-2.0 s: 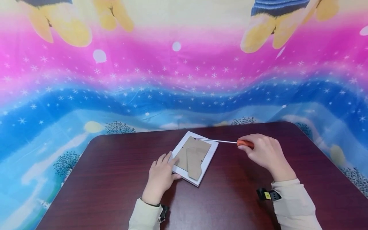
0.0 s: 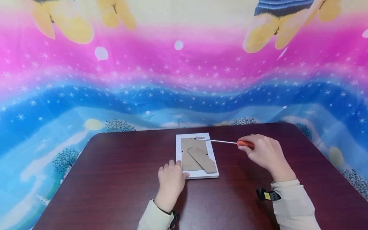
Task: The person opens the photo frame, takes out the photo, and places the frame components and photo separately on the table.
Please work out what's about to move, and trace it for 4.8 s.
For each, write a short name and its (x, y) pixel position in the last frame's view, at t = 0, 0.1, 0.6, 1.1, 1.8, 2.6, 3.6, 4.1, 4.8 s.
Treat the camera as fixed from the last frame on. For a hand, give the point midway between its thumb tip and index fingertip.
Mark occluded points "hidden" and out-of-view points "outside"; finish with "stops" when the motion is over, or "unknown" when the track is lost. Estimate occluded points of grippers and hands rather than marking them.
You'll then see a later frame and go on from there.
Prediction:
orange-handled screwdriver: (232, 142) (232, 142) (225, 148) (218, 151) (216, 152) (216, 151) (215, 146) (211, 140) (196, 134)
right hand: (242, 145) (241, 145) (233, 149) (225, 153) (224, 155) (224, 152) (223, 147) (220, 139) (207, 131)

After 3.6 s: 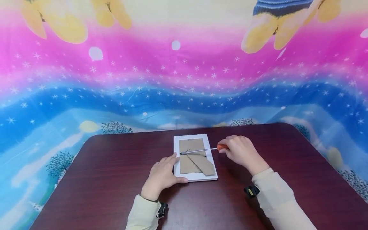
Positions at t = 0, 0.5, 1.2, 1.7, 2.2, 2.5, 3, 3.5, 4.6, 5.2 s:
orange-handled screwdriver: (213, 148) (210, 142) (194, 136) (201, 137) (210, 143) (208, 142) (196, 137) (184, 140) (200, 137) (210, 146)
right hand: (222, 149) (219, 141) (205, 134) (211, 134) (218, 143) (216, 142) (208, 134) (188, 132) (210, 136) (219, 145)

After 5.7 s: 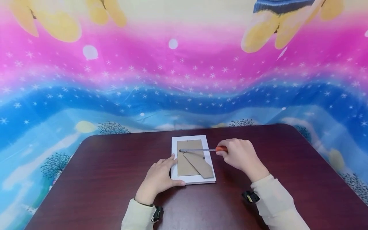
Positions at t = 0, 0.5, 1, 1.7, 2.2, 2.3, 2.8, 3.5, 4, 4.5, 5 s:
orange-handled screwdriver: (212, 149) (216, 145) (219, 145) (217, 145) stops
left hand: (183, 171) (183, 171) (185, 173) (184, 173) (179, 172) (179, 172) (183, 174) (187, 174) (177, 163) (175, 165) (175, 167)
right hand: (220, 151) (224, 148) (227, 147) (225, 148) stops

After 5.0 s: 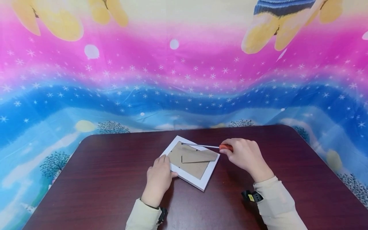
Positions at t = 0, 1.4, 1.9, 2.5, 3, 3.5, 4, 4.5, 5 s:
orange-handled screwdriver: (216, 147) (216, 147) (216, 147) (215, 149) (213, 152) (211, 155) stops
right hand: (223, 149) (223, 150) (224, 149) (223, 151) (221, 154) (219, 156) stops

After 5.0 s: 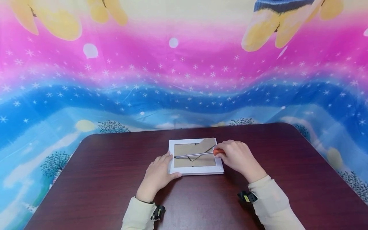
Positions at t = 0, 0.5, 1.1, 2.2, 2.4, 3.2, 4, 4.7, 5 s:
white photo frame: (195, 156) (195, 156) (195, 156) (195, 156) (195, 156) (195, 156) (194, 158) (185, 165) (188, 163)
orange-handled screwdriver: (209, 153) (208, 150) (194, 145) (193, 143) (198, 143) (202, 142) (181, 144) (164, 119) (174, 117)
right hand: (218, 154) (217, 150) (207, 143) (203, 141) (208, 142) (213, 142) (189, 138) (162, 136) (170, 135)

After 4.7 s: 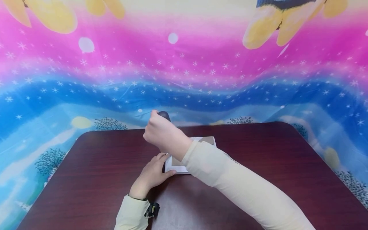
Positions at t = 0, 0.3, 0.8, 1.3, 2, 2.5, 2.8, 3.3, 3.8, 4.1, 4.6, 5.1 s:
white photo frame: (183, 164) (186, 161) (193, 155) stops
orange-handled screwdriver: (163, 117) (172, 115) (187, 139) (200, 145) (206, 152) (209, 151) (212, 148) stops
right hand: (160, 134) (168, 133) (197, 139) (214, 145) (220, 153) (221, 151) (223, 149) stops

